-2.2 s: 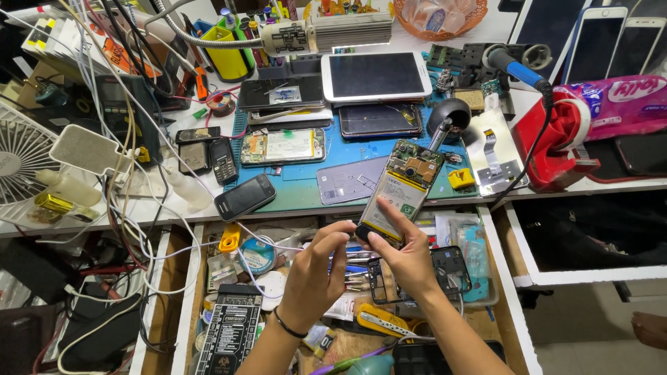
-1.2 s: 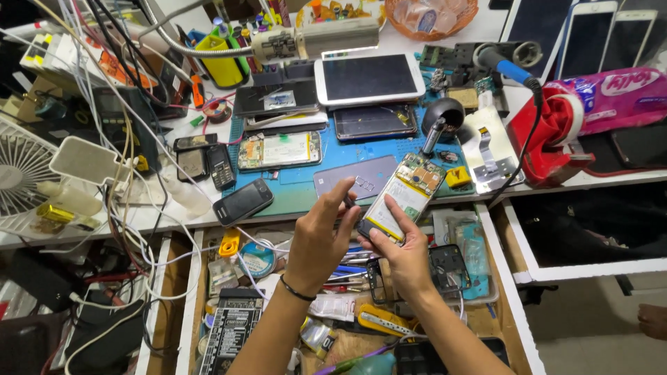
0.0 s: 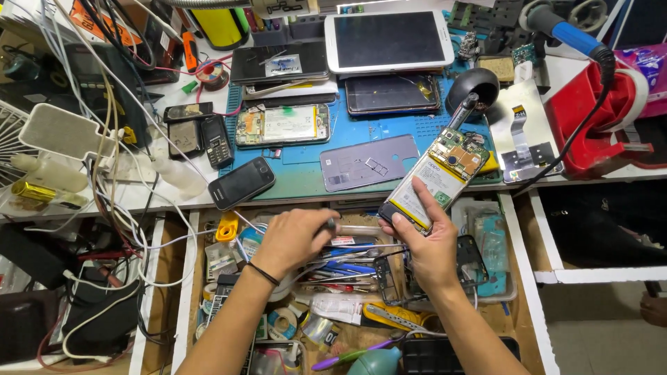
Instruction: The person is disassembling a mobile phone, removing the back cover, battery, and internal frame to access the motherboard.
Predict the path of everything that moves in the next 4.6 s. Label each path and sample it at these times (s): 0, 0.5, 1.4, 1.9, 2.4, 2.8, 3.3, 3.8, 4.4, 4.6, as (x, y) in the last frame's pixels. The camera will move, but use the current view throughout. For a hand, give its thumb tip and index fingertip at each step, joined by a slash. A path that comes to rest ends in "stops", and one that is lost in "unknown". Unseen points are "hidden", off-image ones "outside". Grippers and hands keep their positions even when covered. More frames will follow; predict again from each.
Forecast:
opened phone with exposed battery and motherboard: (436, 181) (440, 180) (443, 182) (443, 182) (445, 180) (441, 180) (438, 182) (428, 185) (417, 192) (417, 191)
dark precision screwdriver: (331, 224) (296, 169) (299, 213) (327, 215) (331, 217) (332, 217) (325, 214) (335, 215) (343, 222) (346, 223)
left hand: (329, 231)/(336, 221) (292, 195)/(290, 211) (302, 227)/(305, 197) (334, 221)/(338, 209) (330, 226)/(333, 209) (327, 226)/(332, 210) (325, 224)/(328, 209) (326, 223)/(312, 214) (336, 231)/(323, 220) (338, 232)/(326, 221)
right hand: (394, 215)/(416, 174) (400, 213)/(422, 174) (400, 214)/(423, 174) (401, 214)/(424, 175) (400, 218)/(419, 182) (398, 220)/(417, 183) (396, 221)/(414, 184) (391, 225)/(392, 199) (399, 220)/(392, 215) (395, 220)/(393, 215)

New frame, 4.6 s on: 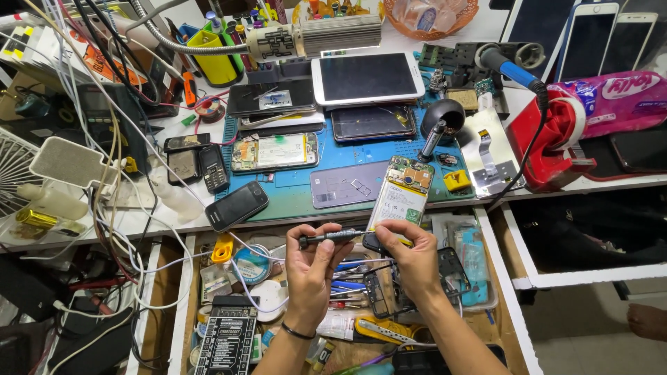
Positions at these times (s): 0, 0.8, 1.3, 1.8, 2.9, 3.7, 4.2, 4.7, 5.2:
opened phone with exposed battery and motherboard: (398, 204) (403, 201) (397, 201) (391, 204) (394, 204) (412, 192) stops
dark precision screwdriver: (335, 235) (346, 235) (342, 235) (345, 216) (339, 221) (353, 230) (356, 228) (356, 229) hidden
left hand: (328, 244)/(316, 234) (344, 244)/(334, 231) (338, 243)/(326, 222) (340, 223)/(335, 188) (341, 229)/(320, 194) (355, 243)/(351, 214) (357, 239)/(358, 216) (356, 239)/(359, 216) (358, 239)/(365, 220)
right hand: (380, 231)/(378, 227) (398, 220)/(385, 236) (391, 224)/(382, 240) (384, 218)/(379, 240) (391, 217)/(379, 237) (381, 232)/(392, 236) stops

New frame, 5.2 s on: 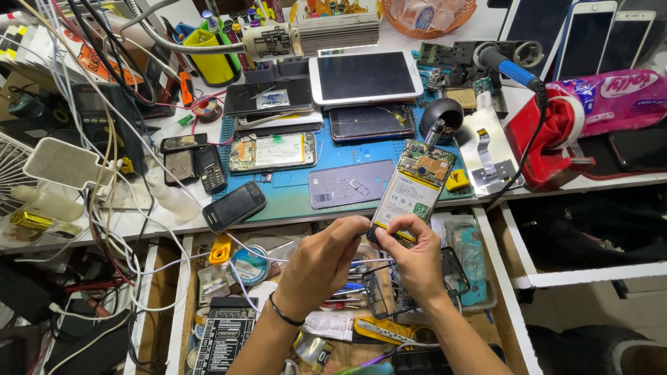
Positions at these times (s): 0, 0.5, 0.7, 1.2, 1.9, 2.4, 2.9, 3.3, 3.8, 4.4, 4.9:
left hand: (356, 241)/(363, 223) (360, 244)/(366, 224) (360, 244)/(367, 225) (357, 244)/(371, 229) (357, 244)/(369, 227) (364, 243)/(369, 217) (355, 245)/(367, 219) (360, 240)/(364, 210) (357, 241)/(366, 212) (376, 252)/(373, 220) (373, 242)/(360, 202)

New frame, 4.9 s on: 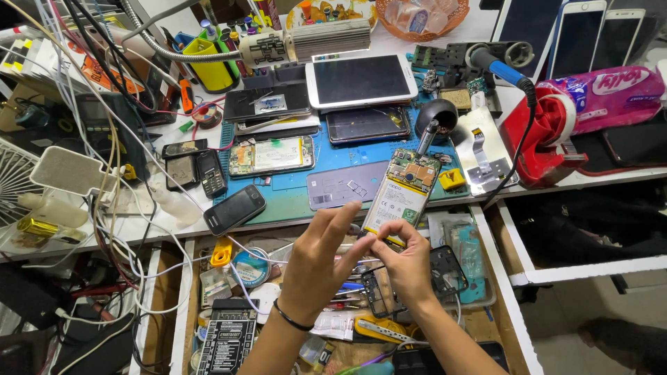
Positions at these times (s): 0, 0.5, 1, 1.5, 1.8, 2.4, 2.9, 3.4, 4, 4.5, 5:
left hand: (370, 242)/(356, 203) (371, 217)/(371, 184) (367, 224)/(377, 197) (384, 239)/(385, 208) (383, 238)/(378, 206) (386, 232)/(368, 199) (373, 238)/(379, 201) (367, 235)/(384, 208) (371, 220)/(361, 197) (377, 221)/(362, 192) (373, 222)/(368, 194)
right hand: (368, 239)/(380, 241) (361, 233)/(373, 237) (364, 232)/(374, 233) (369, 239)/(380, 243) (368, 241)/(379, 243) (369, 240)/(377, 241) (372, 238)/(383, 241) (371, 239)/(382, 243) (372, 227)/(382, 231) (361, 234)/(374, 223) (368, 235)/(391, 193)

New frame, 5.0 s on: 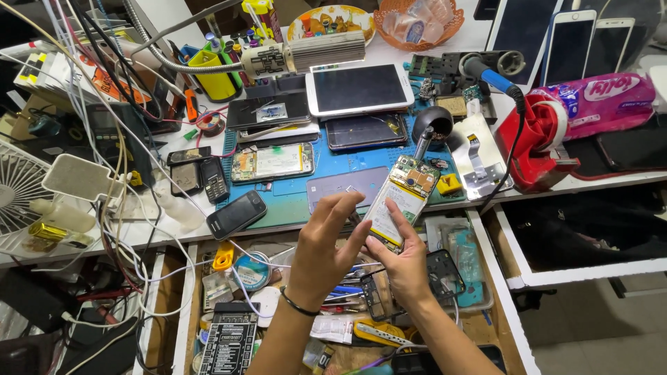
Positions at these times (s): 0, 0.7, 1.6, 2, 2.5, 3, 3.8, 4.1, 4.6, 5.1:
opened phone with exposed battery and motherboard: (399, 204) (405, 203) (405, 203) (420, 196) (424, 193) (417, 204) (390, 209) (389, 210) (384, 212) (381, 212)
dark precision screwdriver: hidden (358, 216) (359, 216) (333, 249) (332, 280) (258, 304) (341, 315) (320, 280) (306, 273) (316, 274)
black plastic phone inner frame: (413, 284) (413, 284) (413, 284) (413, 284) (392, 299) (288, 238) (389, 244) (390, 232) (378, 227) (381, 217)
left hand: (370, 224)/(365, 196) (362, 225)/(365, 203) (363, 225)/(365, 193) (351, 259)/(346, 224) (352, 289)/(347, 295) (282, 287)/(271, 289) (368, 301)/(353, 274) (344, 267)/(331, 263) (336, 267)/(326, 255) (345, 268)/(348, 252)
right hand: (367, 237)/(389, 197) (372, 236)/(397, 196) (371, 237)/(397, 195) (381, 232)/(412, 189) (384, 235)/(416, 192) (377, 237)/(406, 198) (366, 245)/(387, 207) (360, 248)/(377, 210) (363, 246)/(363, 223) (366, 247)/(373, 211)

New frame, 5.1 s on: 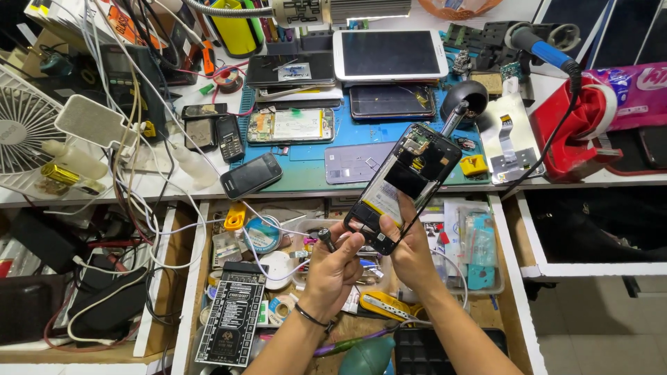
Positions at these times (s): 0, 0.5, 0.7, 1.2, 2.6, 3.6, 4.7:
dark precision screwdriver: (328, 241) (327, 240) (326, 238) (324, 236) (269, 229) (269, 228) (292, 231)
black plastic phone inner frame: (403, 189) (407, 189) (407, 187) (403, 186) (332, 166) (333, 171) (359, 180)
left hand: (359, 237)/(362, 222) (362, 240)/(363, 225) (360, 236)/(363, 222) (356, 233)/(356, 227) (287, 224)/(287, 215) (287, 226)/(290, 218) (315, 231)/(316, 225)

